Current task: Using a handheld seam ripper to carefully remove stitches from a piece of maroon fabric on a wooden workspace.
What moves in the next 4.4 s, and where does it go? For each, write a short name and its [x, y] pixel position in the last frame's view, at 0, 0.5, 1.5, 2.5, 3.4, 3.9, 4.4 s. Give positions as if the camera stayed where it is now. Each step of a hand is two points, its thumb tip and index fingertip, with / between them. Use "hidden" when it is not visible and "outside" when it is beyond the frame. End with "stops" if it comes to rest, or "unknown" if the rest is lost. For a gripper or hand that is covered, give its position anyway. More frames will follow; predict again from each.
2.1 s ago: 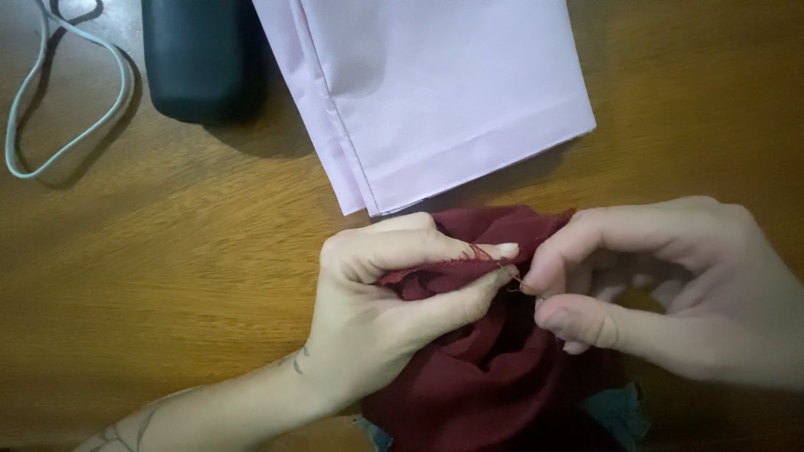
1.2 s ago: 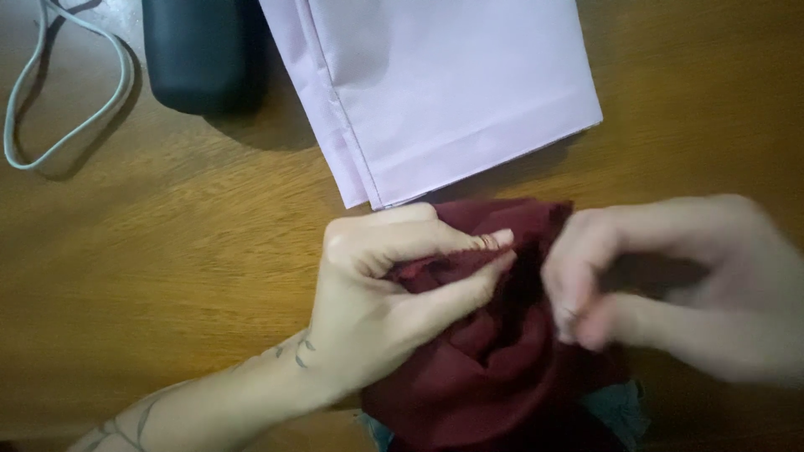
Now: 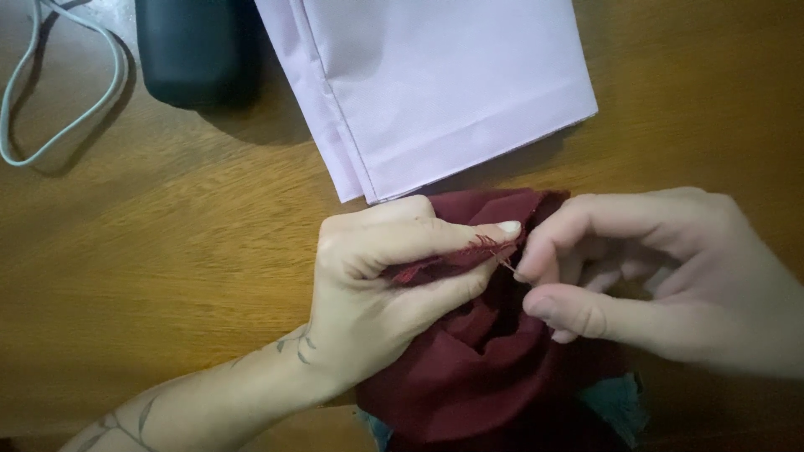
maroon fabric: [487, 339] [488, 335] [480, 325] [485, 339] stops
green-handled seam ripper: [525, 281] [530, 278] [572, 261] hidden hidden [557, 277] [555, 276]
left hand: [497, 264]/[502, 226] [502, 271]/[504, 233] [490, 240]/[482, 215] [496, 273]/[505, 251] [503, 273]/[512, 251] [503, 275]/[516, 253] [495, 262]/[512, 250]
right hand: [527, 312]/[528, 293] [536, 296]/[529, 285] [583, 261]/[577, 258] unknown

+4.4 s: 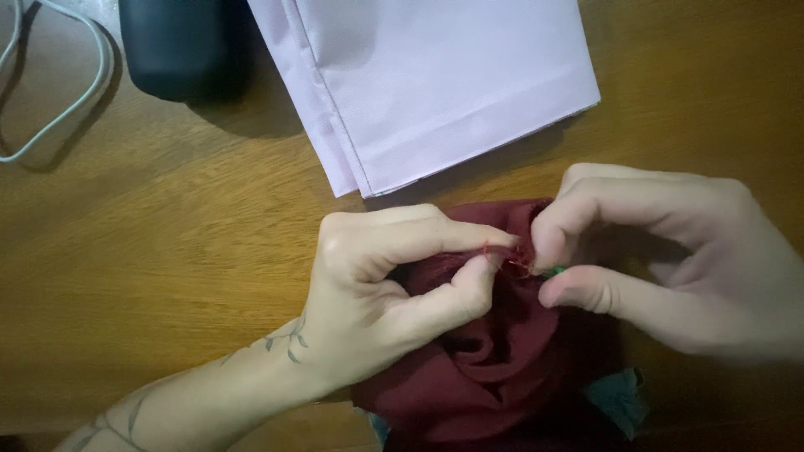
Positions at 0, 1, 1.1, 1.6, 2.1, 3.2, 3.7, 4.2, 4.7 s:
maroon fabric: [484, 339] [478, 334] [475, 334] [474, 319] [483, 348] [482, 306] [503, 288] [496, 299] [502, 285]
green-handled seam ripper: [553, 271] [558, 271] [556, 274] [590, 242] hidden hidden [632, 205] [548, 230] hidden
left hand: [490, 257]/[508, 245] [475, 239]/[476, 225] [475, 241]/[475, 225] [465, 216]/[472, 210] [508, 289]/[519, 235] [485, 237]/[461, 226] [495, 241]/[502, 222] [495, 243]/[499, 221] [486, 231]/[490, 216]
right hand: [539, 293]/[550, 282] [549, 290]/[555, 278] [548, 291]/[555, 278] [608, 229]/[603, 219] [557, 263]/[535, 211] [583, 189]/[581, 196] [686, 159]/[619, 180] [575, 252]/[554, 202] [641, 262]/[591, 251]

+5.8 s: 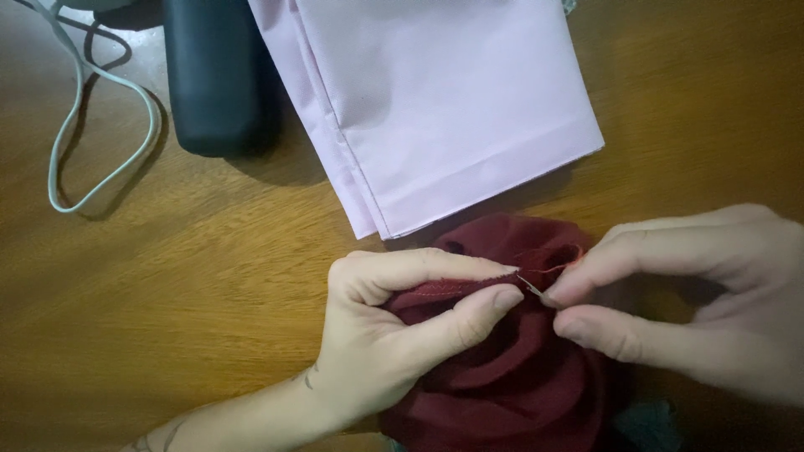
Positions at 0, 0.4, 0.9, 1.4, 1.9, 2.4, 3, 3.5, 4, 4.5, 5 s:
maroon fabric: [505, 352] [506, 354] [510, 359] [501, 361] [495, 362] [484, 340] [489, 354] [492, 366] stops
green-handled seam ripper: [548, 300] [545, 302] [553, 315] [551, 322] [553, 330] [565, 307] [577, 281] [559, 317] [559, 311] stops
left hand: [511, 303]/[517, 277] [513, 304]/[516, 280] [516, 308]/[520, 288] [505, 301]/[503, 286] [500, 296]/[495, 290] [470, 252]/[450, 270] [489, 282]/[497, 269] [505, 307]/[518, 279] [507, 310]/[521, 277] [510, 312]/[525, 281] [510, 311]/[527, 274]
right hand: [560, 329]/[546, 301] [558, 332]/[545, 305] [557, 325]/[548, 320] [557, 338]/[552, 327] [554, 342]/[550, 335] [574, 376]/[585, 372] [581, 301]/[576, 277] [562, 339]/[563, 315] [562, 336]/[558, 310] stops

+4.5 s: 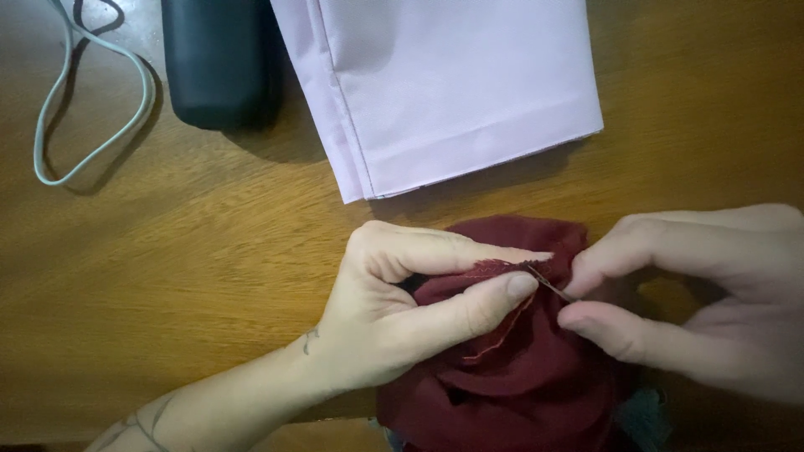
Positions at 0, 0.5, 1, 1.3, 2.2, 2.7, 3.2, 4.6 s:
maroon fabric: [505, 349] [509, 348] [513, 349] [511, 350] [523, 356] [525, 354] [525, 357] [537, 367]
green-handled seam ripper: [565, 296] [562, 297] [560, 292] [560, 291] [553, 290] [599, 325] [663, 374] hidden
left hand: [522, 294]/[538, 263] [523, 292]/[540, 256] [524, 290]/[542, 250] [522, 291]/[541, 258] [537, 303]/[550, 264] [530, 289]/[533, 268] [531, 293]/[550, 277] [536, 304]/[543, 276]
right hand: [565, 322]/[567, 298] [566, 321]/[565, 298] [564, 315]/[562, 292] [563, 312]/[566, 290] [558, 315]/[568, 301] [620, 278]/[627, 262] [603, 279]/[549, 269] [657, 132]/[629, 85]

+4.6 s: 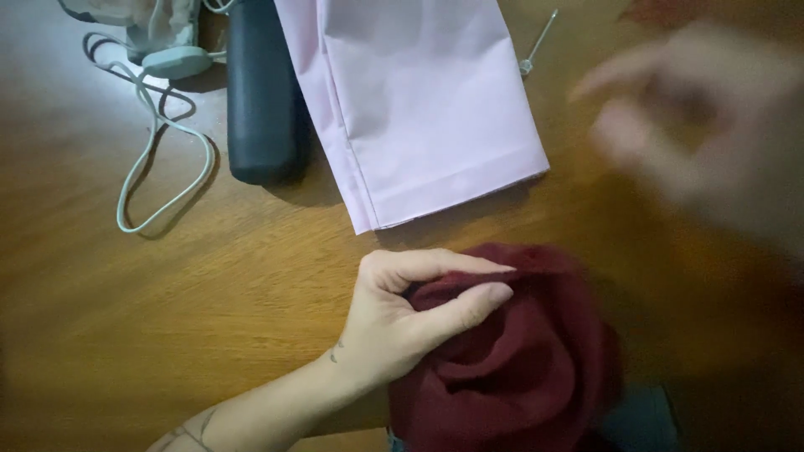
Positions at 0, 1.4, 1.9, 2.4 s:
maroon fabric: [505, 345] [505, 324] stops
left hand: [500, 296]/[505, 276] [472, 303]/[495, 329] [476, 306]/[493, 328] [487, 307]/[490, 329]
right hand: [577, 170]/[554, 140] [540, 285]/[512, 279] [534, 283]/[509, 282] [528, 288]/[511, 279]

